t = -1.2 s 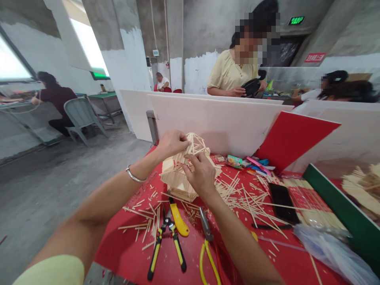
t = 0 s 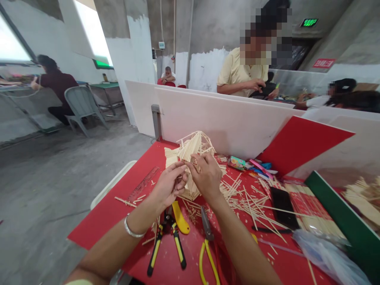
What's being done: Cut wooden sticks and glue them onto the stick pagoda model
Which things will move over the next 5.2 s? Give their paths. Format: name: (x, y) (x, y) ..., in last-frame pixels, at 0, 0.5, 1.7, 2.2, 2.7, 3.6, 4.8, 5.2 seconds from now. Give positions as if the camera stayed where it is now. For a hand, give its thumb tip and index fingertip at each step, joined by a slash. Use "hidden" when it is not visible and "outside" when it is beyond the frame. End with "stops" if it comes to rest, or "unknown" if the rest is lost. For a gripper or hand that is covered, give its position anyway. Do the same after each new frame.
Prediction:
left hand: (186, 167)/(187, 165) (188, 161)/(188, 171) (193, 160)/(188, 169) (188, 163)/(189, 170) (194, 185)/(195, 184) (150, 221)/(153, 221) (128, 218)/(134, 216) (127, 223)/(130, 223)
right hand: (190, 163)/(192, 156) (191, 163)/(193, 156) (193, 164)/(192, 156) (196, 170)/(192, 161) (227, 184)/(229, 177) (165, 225)/(166, 224) (203, 261)/(208, 248) (210, 269)/(211, 251)

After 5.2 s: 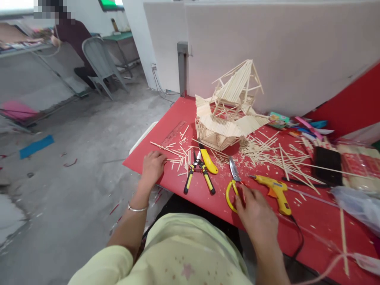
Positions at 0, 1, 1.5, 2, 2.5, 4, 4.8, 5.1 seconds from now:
thin wooden stick: hidden (220, 140) (249, 93) (245, 96) (246, 91) stops
left hand: (164, 160)/(166, 161) (216, 139)/(216, 138) (241, 105)/(237, 108) (245, 103)/(238, 111) (244, 102)/(238, 107) stops
right hand: (239, 197)/(241, 186) (222, 152)/(214, 155) (245, 110)/(235, 116) (238, 115)/(232, 120) (257, 81)/(253, 79) (253, 79)/(248, 82) stops

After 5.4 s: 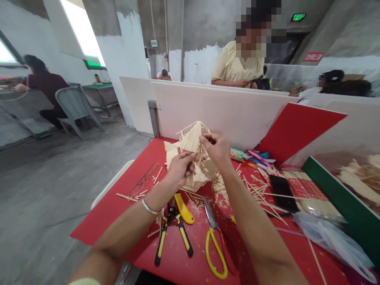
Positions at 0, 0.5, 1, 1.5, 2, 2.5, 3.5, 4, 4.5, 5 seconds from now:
black and yellow cutting pliers: (172, 223) (172, 223) (172, 223) (165, 226) (170, 223) (185, 244) (190, 227) (187, 223) (186, 230) (186, 233)
thin wooden stick: (198, 144) (198, 144) (188, 188) (164, 199) (162, 203) (158, 194) (189, 206) (187, 206) (185, 209) (181, 210)
left hand: (197, 154)/(197, 155) (198, 153)/(196, 155) (186, 198)/(187, 196) (159, 214)/(160, 209) (157, 217)/(160, 213) (152, 211)/(155, 207) (176, 217)/(182, 221) (172, 220)/(178, 221) (170, 222)/(168, 232) (168, 229)/(165, 234)
right hand: (202, 137)/(201, 136) (202, 136)/(201, 136) (217, 233)/(215, 223) (161, 242)/(178, 216) (170, 249)/(181, 218) (187, 273)/(170, 257) (197, 247)/(199, 214) (192, 245)/(191, 215) (192, 249)/(188, 216) (192, 251)/(186, 217)

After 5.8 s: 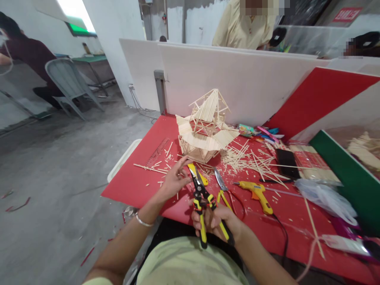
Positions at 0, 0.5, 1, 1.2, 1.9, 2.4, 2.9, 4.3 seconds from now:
black and yellow cutting pliers: (203, 203) (200, 194) (199, 189) stops
scissors with yellow and red handles: (223, 188) (223, 188) (223, 188) (223, 188) (223, 188) (223, 188) (223, 188) (231, 191)
yellow hot glue gun: (256, 191) (256, 191) (256, 191) (256, 191) (257, 148) (258, 102) hidden (252, 188)
thin wooden stick: hidden hidden (215, 165) (217, 151) (220, 118) (218, 118) (198, 152) (201, 176)
right hand: (215, 227)/(192, 204) (199, 202)/(205, 185) (241, 198)/(240, 185) (264, 203)/(265, 197) unknown

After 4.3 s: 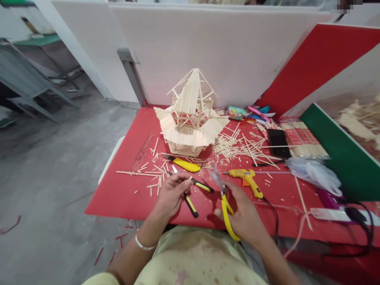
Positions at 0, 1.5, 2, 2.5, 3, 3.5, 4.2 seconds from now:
scissors with yellow and red handles: (223, 190) (195, 193) (196, 196) (199, 195) stops
thin wooden stick: (189, 180) (173, 180) (178, 183) stops
left hand: (190, 182)/(190, 178) (177, 184)/(180, 183) (179, 184)/(181, 189) (181, 184)/(184, 187) (183, 183)/(185, 188) (183, 182)/(182, 189) (184, 184)/(181, 190)
right hand: (215, 205)/(220, 183) (192, 204)/(194, 185) (194, 206)/(192, 188) (196, 207)/(197, 188) stops

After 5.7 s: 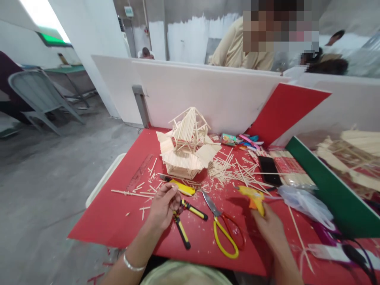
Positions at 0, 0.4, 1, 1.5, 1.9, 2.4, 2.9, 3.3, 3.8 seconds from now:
yellow hot glue gun: (254, 197) (248, 169) (235, 111) (225, 113) (225, 109) (224, 109) (224, 109) (224, 110) (223, 117)
thin wooden stick: (182, 191) (189, 168) (196, 134) (195, 136) stops
left hand: (178, 188)/(176, 188) (191, 173)/(188, 168) (197, 141)/(195, 145) (195, 145)/(193, 146) stops

